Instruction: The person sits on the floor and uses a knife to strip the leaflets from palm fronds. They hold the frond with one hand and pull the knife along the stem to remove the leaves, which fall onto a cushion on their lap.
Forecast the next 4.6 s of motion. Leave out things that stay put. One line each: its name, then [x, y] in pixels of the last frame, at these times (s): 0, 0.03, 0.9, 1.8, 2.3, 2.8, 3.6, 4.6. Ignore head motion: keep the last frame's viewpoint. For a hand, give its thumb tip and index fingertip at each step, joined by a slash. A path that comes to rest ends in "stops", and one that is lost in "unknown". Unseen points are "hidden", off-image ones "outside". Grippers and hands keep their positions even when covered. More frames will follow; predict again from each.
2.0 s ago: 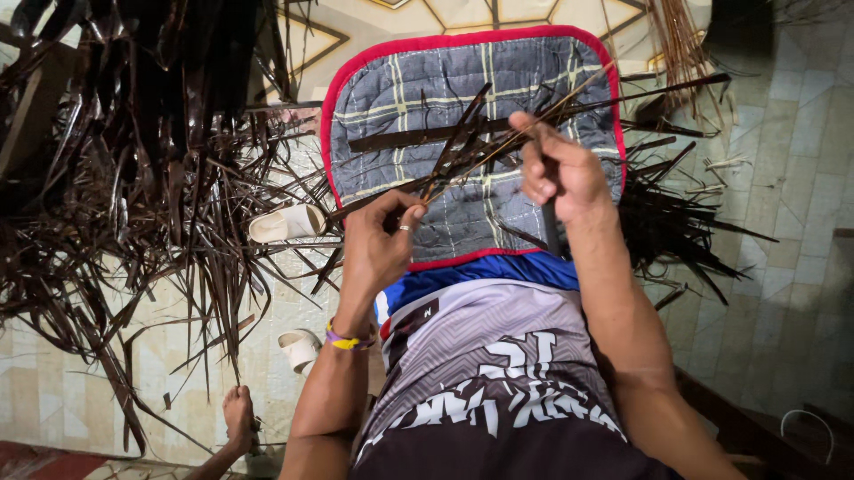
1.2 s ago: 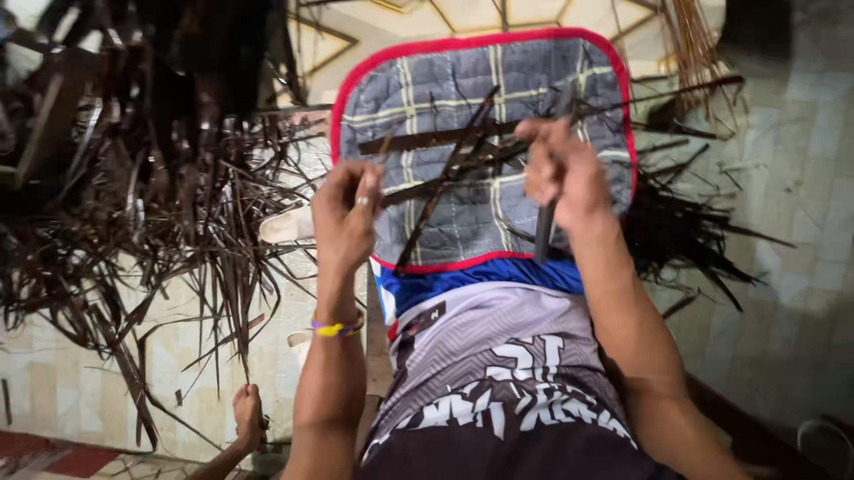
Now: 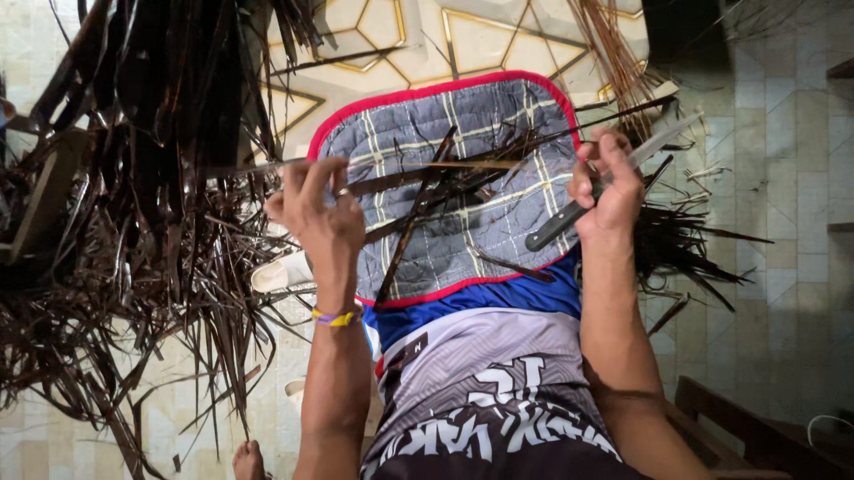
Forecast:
black-handled knife: [611, 177] [611, 178] [637, 177] [617, 196] [534, 230] [580, 224] [528, 213] [487, 216]
thin tan palm midrib: [420, 165] [440, 166] [622, 97] hidden hidden hidden hidden hidden
bunch of dark leaf strips: [447, 181] [447, 181] [447, 181] [467, 190] [460, 208] [449, 196] [459, 184] [505, 165]
left hand: [333, 188]/[347, 164] [337, 182]/[350, 163] [453, 193]/[405, 148] [489, 236]/[476, 173] [484, 215]/[472, 195] [505, 169]/[505, 162] [454, 185]/[449, 160] [405, 173]/[384, 177]
right hand: [608, 138]/[600, 130] [609, 138]/[599, 130] [660, 128]/[651, 116] [578, 162]/[612, 140] [491, 215]/[503, 180] [538, 193]/[553, 169] [492, 196]/[494, 178] [470, 194]/[473, 178]

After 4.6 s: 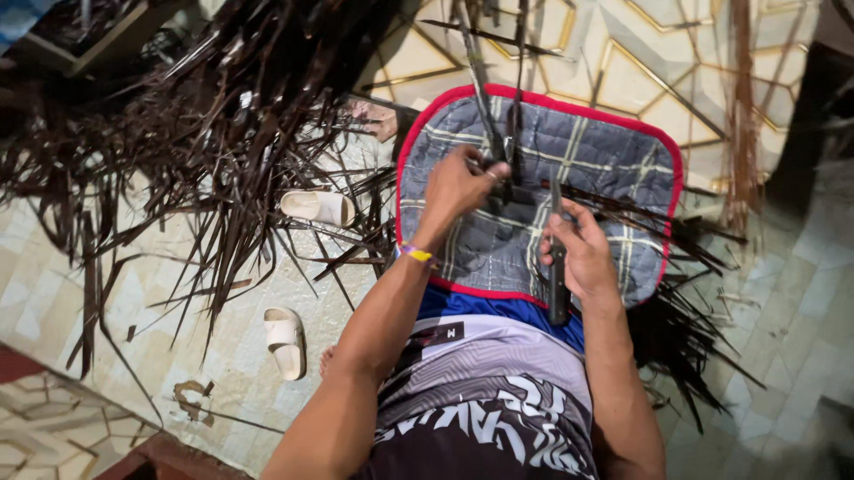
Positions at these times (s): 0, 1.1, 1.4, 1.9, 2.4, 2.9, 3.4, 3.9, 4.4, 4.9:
black-handled knife: [556, 243] [550, 240] [565, 241] [541, 239] [578, 229] [627, 241] [614, 248] [557, 253] [558, 255] [592, 238]
dark palm leaflet: [518, 80] [692, 116] [729, 163] [726, 136] [724, 152] [761, 174] [766, 175] [684, 136] [712, 173] [666, 161]
dark palm leaflet: [480, 87] [500, 101] [501, 99] [498, 87] [494, 95] [454, 90] [577, 133] [590, 163] stops
left hand: [509, 169]/[481, 162] [531, 205]/[535, 219] [535, 210]/[542, 218] [540, 204]/[548, 211] [505, 192]/[500, 202] [452, 165]/[463, 160] [541, 233]/[573, 211] [536, 217]/[544, 228] [529, 227]/[537, 245] [515, 239]/[522, 252]
right hand: [553, 216]/[559, 203] [542, 223]/[544, 184] [558, 222]/[558, 194] [535, 229]/[536, 195] [578, 207]/[582, 184] [654, 213]/[628, 217] [631, 223]/[609, 227] [556, 230]/[553, 199] [554, 238]/[550, 225] [596, 215]/[592, 209]

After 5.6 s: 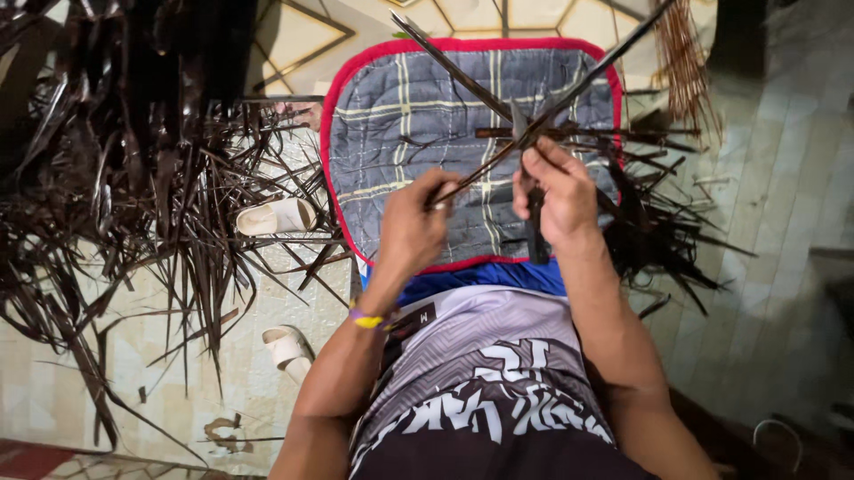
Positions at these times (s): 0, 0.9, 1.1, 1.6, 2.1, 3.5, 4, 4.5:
black-handled knife: [528, 180] [530, 181] [528, 182] [571, 169] [511, 170] [511, 210] [485, 212] [486, 211]
dark palm leaflet: [567, 96] [578, 109] [569, 114] [515, 143] [575, 120] [545, 123] [617, 106] [565, 116]
left hand: [452, 188]/[467, 183] [450, 195]/[463, 189] [444, 195]/[445, 184] [390, 194]/[403, 185] [482, 164]/[492, 151] [429, 198]/[432, 203] [459, 200]/[456, 212] [446, 184]/[455, 186]
right hand: [529, 152]/[527, 151] [526, 158]/[525, 159] [525, 157]/[525, 155] [581, 132]/[585, 121] [510, 149]/[508, 137] [492, 180]/[486, 165] [478, 202]/[469, 181] [473, 193]/[467, 170]

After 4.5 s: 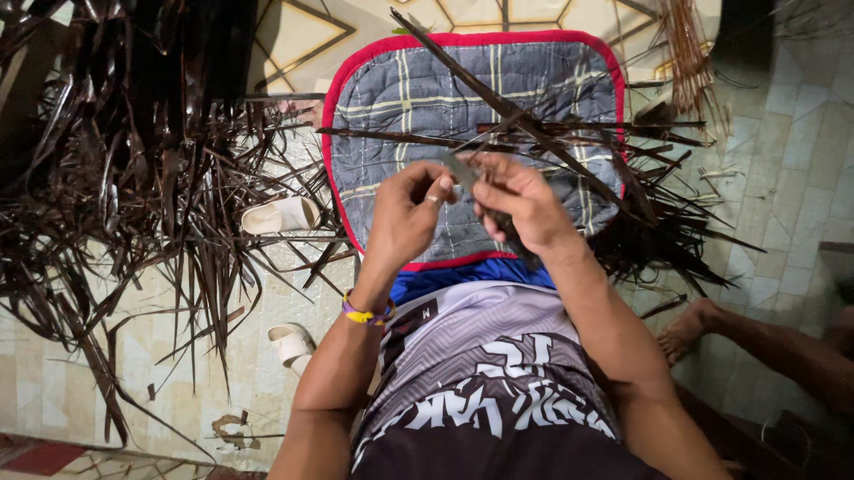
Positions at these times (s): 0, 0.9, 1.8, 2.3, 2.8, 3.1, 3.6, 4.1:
black-handled knife: [488, 204] [488, 214] [533, 172] [538, 167] [535, 161] [547, 155] [535, 163] [567, 156]
dark palm leaflet: [567, 107] [591, 79] [589, 87] [564, 111] [570, 97] [524, 135] [559, 112] [488, 149]
left hand: [448, 177]/[457, 180] [465, 191]/[470, 203] [427, 208]/[434, 188] [427, 203]/[454, 184] [474, 153]/[481, 152] [419, 180]/[427, 178] [472, 158]/[478, 146] [342, 193]/[347, 185]
right hand: [474, 186]/[469, 163] [477, 196]/[462, 170] [533, 149]/[533, 128] [541, 141]/[538, 116] [537, 135]/[537, 116] [553, 131]/[551, 111] [535, 133]/[539, 115] [580, 121]/[583, 107]

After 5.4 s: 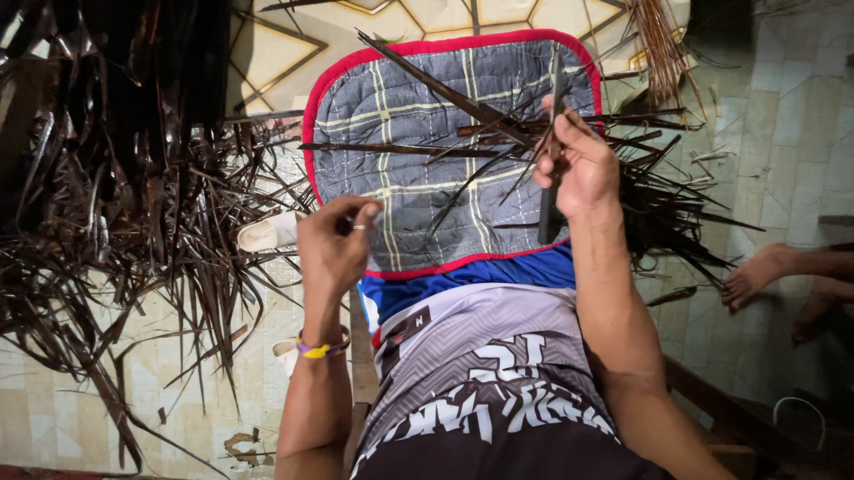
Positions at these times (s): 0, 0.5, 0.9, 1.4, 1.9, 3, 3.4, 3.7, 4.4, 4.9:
black-handled knife: [552, 147] [502, 178] [552, 154] [501, 189] [512, 170] [561, 168] [471, 202] [511, 177] [488, 201] [545, 156]
dark palm leaflet: [494, 144] [525, 138] [490, 145] [530, 131] [519, 126] [491, 148] [522, 136] [513, 133] [526, 138] [493, 148]
left hand: [375, 209]/[381, 207] [420, 192]/[426, 191] [374, 200]/[377, 196] [435, 179]/[441, 178] [439, 172]/[447, 174] [376, 202]/[381, 203] [432, 175]/[437, 189] [428, 188]/[430, 200] [435, 184]/[442, 188] [378, 202]/[381, 207]
right hand: [556, 121]/[544, 102] [497, 159]/[481, 143] [563, 114]/[550, 92] [492, 166]/[470, 141] [512, 144]/[493, 111] [569, 113]/[565, 120] [459, 188]/[443, 159] [511, 154]/[493, 131] [477, 179]/[460, 155] [549, 128]/[534, 103]

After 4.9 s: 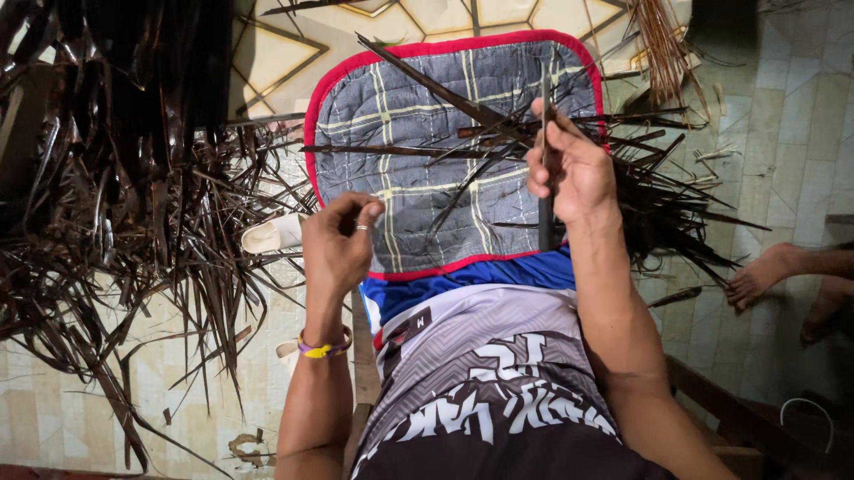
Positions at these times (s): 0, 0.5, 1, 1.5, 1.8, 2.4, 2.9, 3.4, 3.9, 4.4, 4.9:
black-handled knife: [546, 157] [545, 170] [562, 181] [547, 161] [574, 162] [507, 195] [518, 180] [507, 207] [483, 199] [515, 187] [531, 189]
dark palm leaflet: [494, 149] [499, 130] [518, 130] [510, 137] [539, 130] [510, 126] [491, 134] [472, 149] [511, 131] [510, 150] [503, 152]
left hand: [379, 205]/[382, 209] [453, 140]/[467, 128] [480, 145]/[484, 139] [468, 160]/[468, 156] [499, 149]/[493, 106] [493, 117]/[506, 100] [467, 126]/[477, 118] [445, 135]/[452, 127] [440, 174]/[451, 183] [434, 195]/[440, 202] [395, 215]/[398, 219]
right hand: [550, 130]/[534, 105] [563, 118]/[521, 121] [558, 124]/[566, 114] [516, 139]/[517, 134] [556, 126]/[555, 122] [489, 156]/[490, 155] [517, 145]/[491, 142] [495, 171]/[473, 175] [468, 175]/[457, 141] [507, 158]/[491, 139] [528, 143]/[510, 123]

